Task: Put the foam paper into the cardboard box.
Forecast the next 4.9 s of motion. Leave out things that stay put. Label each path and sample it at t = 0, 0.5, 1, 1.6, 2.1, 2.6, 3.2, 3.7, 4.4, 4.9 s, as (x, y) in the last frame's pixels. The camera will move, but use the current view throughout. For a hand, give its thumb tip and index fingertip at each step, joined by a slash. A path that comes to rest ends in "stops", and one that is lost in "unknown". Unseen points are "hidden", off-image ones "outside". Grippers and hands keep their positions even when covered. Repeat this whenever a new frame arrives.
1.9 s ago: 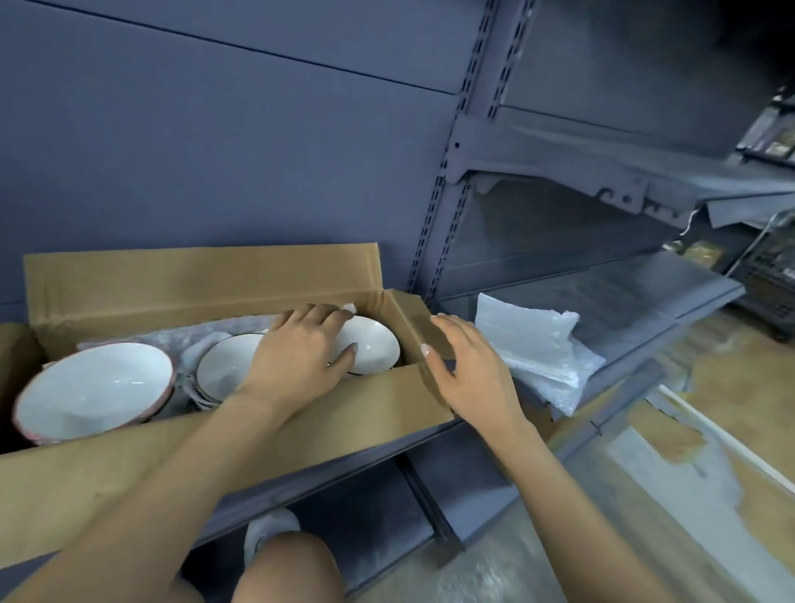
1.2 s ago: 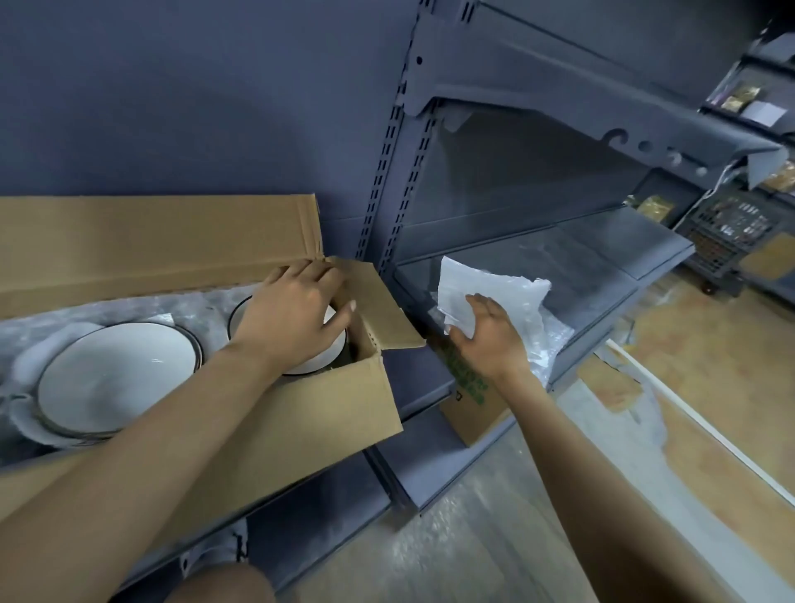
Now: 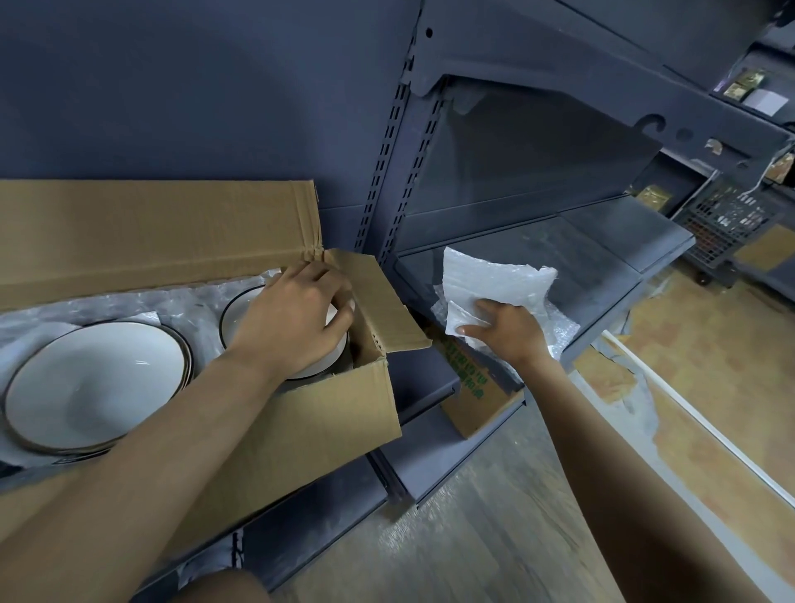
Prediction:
white bubble-lined plastic bags: (494, 290) (482, 301) (502, 222) hidden hidden hidden hidden hidden hidden hidden
left hand: (348, 299)/(342, 303) (343, 302)/(336, 304) (317, 305)/(321, 287) outside outside outside unknown
right hand: (458, 326)/(474, 305) (504, 285)/(509, 298) (541, 204)/(599, 266) outside/(14, 264) outside outside outside outside unknown

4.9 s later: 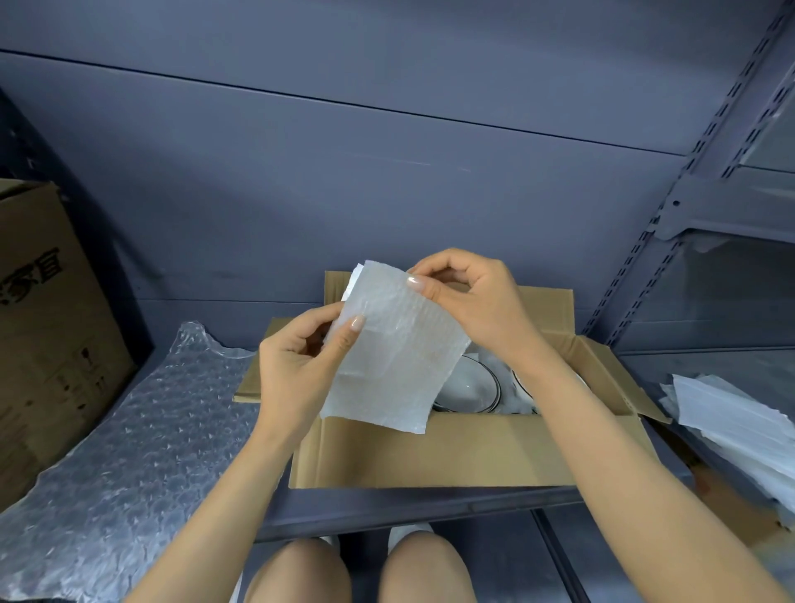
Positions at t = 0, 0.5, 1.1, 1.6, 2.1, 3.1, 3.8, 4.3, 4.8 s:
white bubble-lined plastic bags: (393, 349) (394, 358) (403, 343) (392, 334) (398, 336) (396, 368) (391, 346) (387, 322) (346, 326)
left hand: (357, 316)/(357, 302) (355, 310)/(354, 293) (361, 324)/(360, 319) (352, 317)/(352, 319) (353, 343)/(357, 334) (357, 351)/(359, 333) (373, 339)/(374, 336) (398, 336)/(383, 317) (342, 329)/(336, 334)
right hand: (407, 281)/(412, 282) (404, 286)/(404, 266) (445, 262)/(452, 231) (442, 332)/(432, 321) (459, 331)/(447, 317) (475, 322)/(434, 319) (434, 305)/(424, 304) (392, 306)/(405, 333) (383, 322)/(371, 315)

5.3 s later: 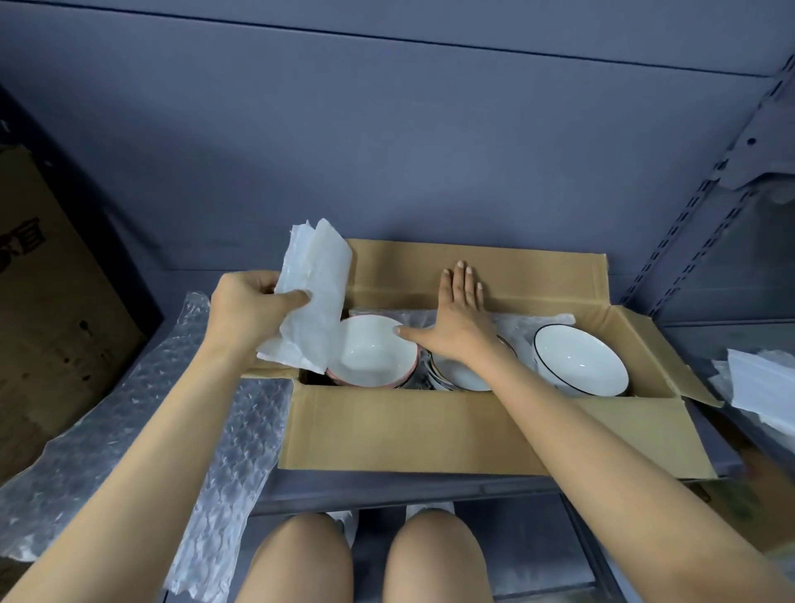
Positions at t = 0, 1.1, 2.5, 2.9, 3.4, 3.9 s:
white bubble-lined plastic bags: (312, 296) (308, 322) (334, 338) (334, 341) (337, 335) (331, 339)
left hand: (307, 292)/(304, 292) (285, 316)/(269, 299) (325, 338)/(318, 326) (306, 349)/(320, 336) (333, 352)/(320, 365) (408, 325)/(401, 306)
right hand: (395, 330)/(451, 267) (409, 343)/(448, 271) (414, 344)/(449, 271) (415, 342)/(449, 270) (413, 342)/(449, 270) (413, 326)/(450, 273)

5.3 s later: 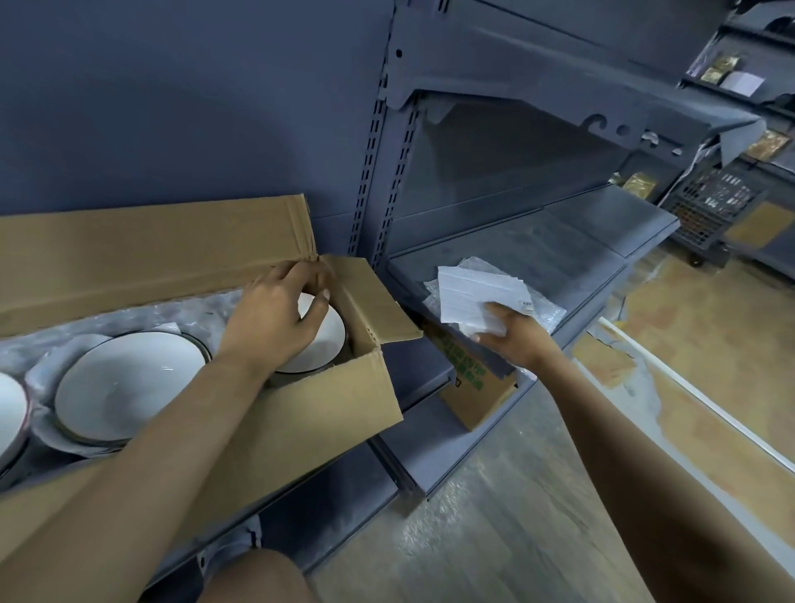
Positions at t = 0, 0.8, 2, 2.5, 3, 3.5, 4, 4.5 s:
white foam paper sheets: (483, 298) (482, 295) (481, 290) (478, 262) (266, 239) outside outside outside
left hand: (325, 290)/(320, 285) (319, 292)/(321, 283) (320, 298)/(325, 300) (299, 298)/(311, 300) (171, 261)/(187, 233) outside outside outside
right hand: (473, 336)/(487, 302) (474, 335)/(484, 310) (484, 312)/(482, 308) (512, 256)/(531, 286) (421, 192)/(391, 200) (43, 291)/(13, 304) outside outside

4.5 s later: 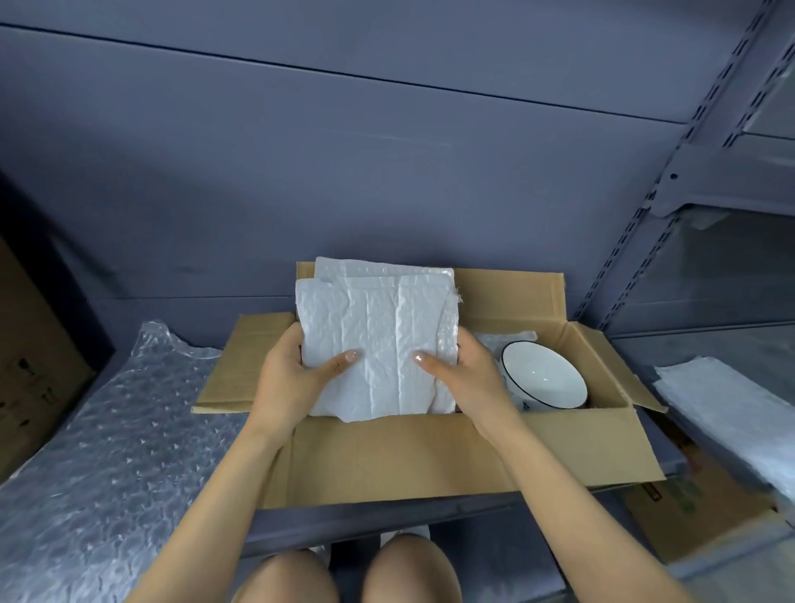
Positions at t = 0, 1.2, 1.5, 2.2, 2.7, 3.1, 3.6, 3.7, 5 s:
white foam paper sheets: (378, 341) (381, 324) (388, 321) (390, 314) (390, 309) (385, 305) (406, 326) (406, 334) (610, 327)
left hand: (358, 349)/(337, 329) (333, 308)/(347, 328) (330, 320)/(343, 315) (332, 322)/(327, 307) (379, 328)/(384, 310) (396, 347)/(390, 358) (360, 323)/(348, 305) (365, 318)/(368, 311) (520, 353)/(475, 293)
right hand: (414, 352)/(421, 325) (434, 318)/(431, 337) (446, 317)/(431, 313) (423, 315)/(460, 353) (395, 326)/(443, 361) (401, 324)/(392, 345) (416, 316)/(427, 350) (420, 322)/(427, 351) (614, 318)/(615, 327)

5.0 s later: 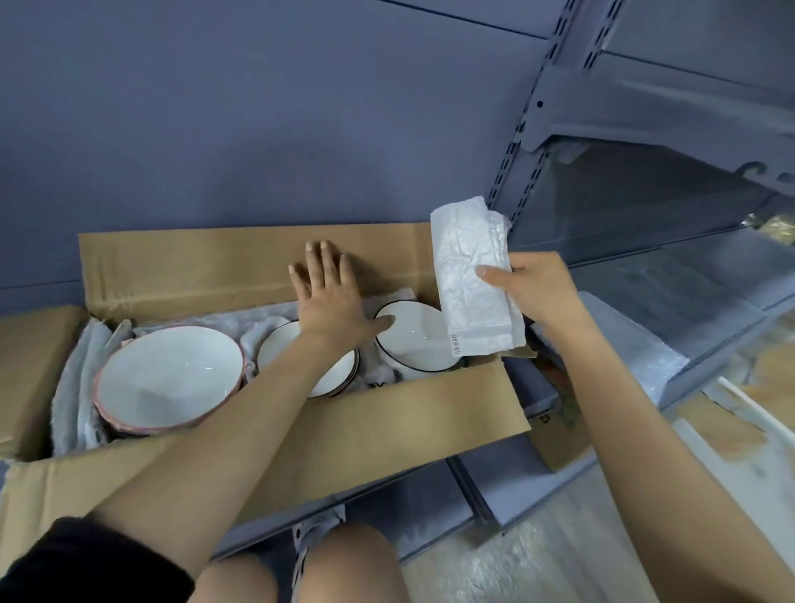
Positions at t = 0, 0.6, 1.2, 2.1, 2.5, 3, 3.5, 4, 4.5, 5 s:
white foam paper sheets: (476, 279) (479, 291) (465, 306) (453, 322) (455, 324) (454, 325) (458, 330) (459, 330) (459, 330) hidden
left hand: (392, 315)/(339, 252) (372, 322)/(337, 240) (362, 331)/(338, 245) (357, 328)/(334, 244) (365, 324)/(335, 244) (368, 323)/(336, 244) (367, 321)/(337, 244) (367, 322)/(339, 245) (368, 318)/(340, 246) (277, 337)/(261, 319)
right hand: (479, 269)/(481, 277) (482, 276)/(502, 288) (471, 293)/(481, 293) (464, 309)/(474, 306) (463, 307)/(468, 312) (444, 292)/(443, 279) (451, 314)/(463, 318) (457, 337)/(475, 336) (461, 343)/(482, 337) (391, 318)/(404, 288)

